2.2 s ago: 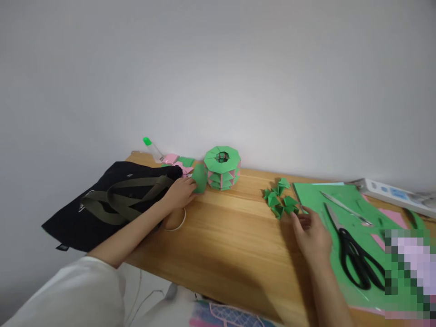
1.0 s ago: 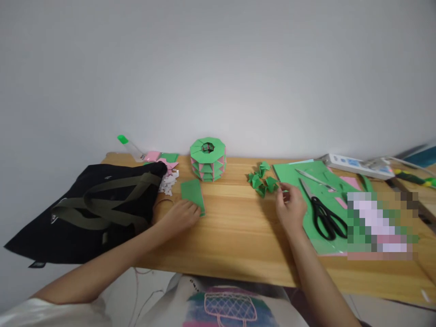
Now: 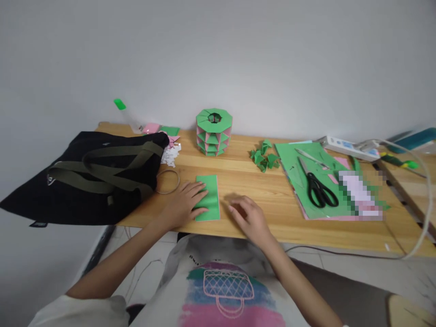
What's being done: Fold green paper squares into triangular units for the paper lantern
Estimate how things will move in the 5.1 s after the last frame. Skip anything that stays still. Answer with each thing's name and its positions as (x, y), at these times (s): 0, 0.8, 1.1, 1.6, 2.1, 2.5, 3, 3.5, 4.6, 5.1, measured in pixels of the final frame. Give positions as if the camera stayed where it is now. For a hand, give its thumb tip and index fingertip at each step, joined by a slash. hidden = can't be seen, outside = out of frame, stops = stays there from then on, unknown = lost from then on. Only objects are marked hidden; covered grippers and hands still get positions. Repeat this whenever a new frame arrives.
stack of green paper rectangles: (208, 198) (206, 178) (215, 161) stops
single green paper sheet: hidden (249, 186) (241, 194) (252, 163) (263, 124) (274, 114) (265, 125) (266, 125) (265, 126) (263, 128)
left hand: (207, 210)/(208, 195) (207, 202)/(212, 185) (228, 176)/(237, 180) (253, 154)/(247, 149) (260, 119)/(256, 110) (250, 108)/(251, 95) (254, 124)/(254, 116) (258, 126)/(251, 118) (257, 127)/(251, 120) (251, 115)/(249, 114)
right hand: (229, 206)/(227, 205) (263, 190)/(263, 192) (252, 191)/(252, 192) (269, 156)/(260, 164) (283, 120)/(284, 98) (282, 126)/(282, 123) (281, 124)/(286, 116) (285, 121)/(285, 119) (287, 120)/(286, 122) (283, 124)/(281, 122)

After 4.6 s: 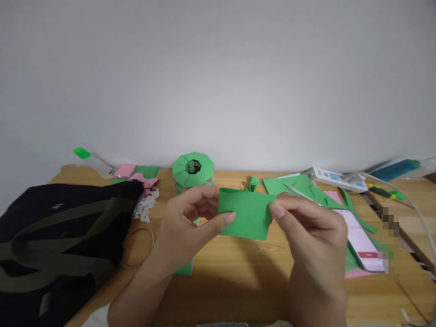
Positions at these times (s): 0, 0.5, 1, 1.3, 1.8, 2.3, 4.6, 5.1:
single green paper sheet: (245, 213) (242, 219) (243, 221) (237, 211) (251, 205) (254, 205) hidden (250, 204)
left hand: (235, 215)/(228, 203) (226, 201)/(224, 199) (217, 196)/(219, 201) (242, 207)/(239, 197) (226, 196)/(223, 194) (225, 196)/(222, 195) (226, 223)/(236, 229) (233, 213)/(230, 211)
right hand: (271, 205)/(270, 213) (266, 207)/(263, 211) (266, 208)/(265, 211) (261, 203)/(258, 207) (277, 202)/(279, 202) (279, 209)/(280, 211) unknown

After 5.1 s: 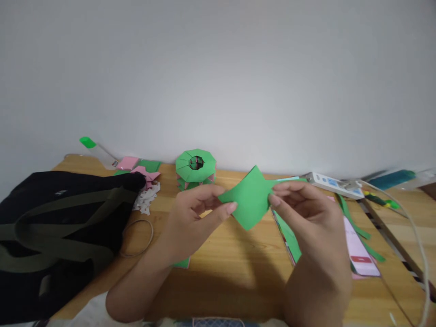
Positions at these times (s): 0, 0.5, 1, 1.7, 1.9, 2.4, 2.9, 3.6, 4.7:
single green paper sheet: (251, 199) (248, 214) (240, 222) (232, 227) (232, 229) (233, 231) (234, 230) (238, 223) (235, 227)
left hand: (234, 207)/(232, 204) (239, 217)/(223, 224) (239, 213)/(239, 216) (239, 210)/(232, 226) (241, 211)/(232, 226) (238, 209)/(230, 226) (237, 210)/(234, 225) (236, 207)/(231, 222) (235, 212)/(235, 215)
right hand: (270, 196)/(274, 190) (252, 214)/(259, 185) (245, 221)/(248, 194) (244, 217)/(243, 199) (246, 213)/(242, 201) (244, 214)/(245, 199) (245, 212)/(243, 199) (248, 206)/(246, 205) (247, 210)/(244, 217)

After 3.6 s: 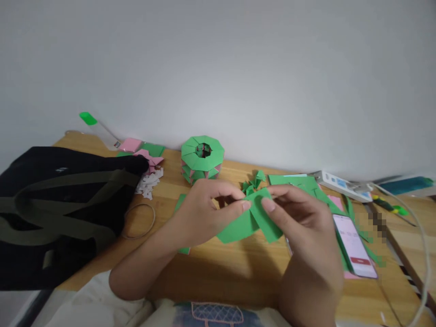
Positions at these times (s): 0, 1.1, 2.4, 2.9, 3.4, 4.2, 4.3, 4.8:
single green paper sheet: (250, 219) (246, 223) (247, 232) (253, 197) (260, 189) (265, 209) (269, 210) (268, 216)
left hand: (248, 201)/(242, 217) (247, 206)/(246, 210) (244, 194)/(244, 163) (236, 188)/(251, 184) (249, 199)/(235, 145) (258, 217)/(268, 190) (260, 218)/(263, 175) (253, 216)/(267, 175)
right hand: (261, 202)/(260, 201) (259, 206)/(257, 213) (265, 197)/(258, 186) (263, 217)/(259, 217) (255, 196)/(283, 161) (260, 214)/(261, 210) (263, 215)/(265, 204) (261, 219)/(271, 217)

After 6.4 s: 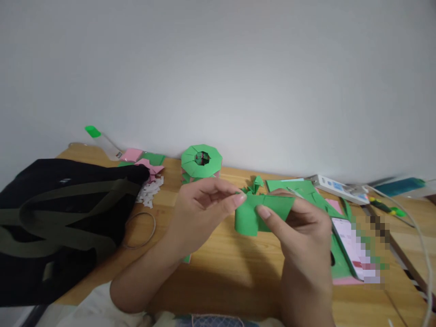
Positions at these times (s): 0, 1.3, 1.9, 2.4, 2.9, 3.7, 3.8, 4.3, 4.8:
single green paper sheet: (259, 213) (271, 240) (253, 292) outside (246, 275) (248, 230) (251, 229) (244, 260) (245, 227)
left hand: (246, 197)/(243, 198) (267, 213)/(269, 225) (252, 259)/(255, 273) (243, 290)/(234, 296) (244, 263)/(238, 264) (234, 239)/(236, 227) (239, 249)/(241, 233) (230, 247)/(238, 253) (232, 221)/(222, 191)
right hand: (256, 210)/(261, 209) (284, 228)/(287, 224) (292, 268)/(290, 283) (275, 290)/(281, 305) (256, 247)/(253, 254) (259, 227)/(266, 208) (262, 228)/(269, 209) (261, 241)/(259, 214) (266, 235)/(270, 215)

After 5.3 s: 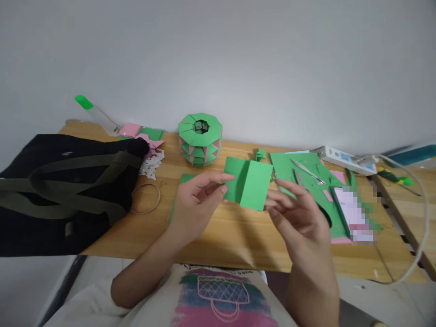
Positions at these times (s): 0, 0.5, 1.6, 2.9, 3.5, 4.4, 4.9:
single green paper sheet: (248, 183) (253, 193) (267, 198) (266, 202) (261, 202) (258, 193) (257, 203)
left hand: (228, 188)/(234, 182) (243, 220)/(253, 179) (260, 213)/(259, 187) (254, 197)/(260, 200) (248, 189)/(251, 196) (252, 187)/(248, 192) (252, 191)/(248, 198)
right hand: (272, 205)/(278, 181) (257, 213)/(251, 196) (263, 205)/(266, 203) (264, 203)/(287, 182) (248, 204)/(254, 202) (247, 193)/(252, 197) (255, 191)/(255, 197)

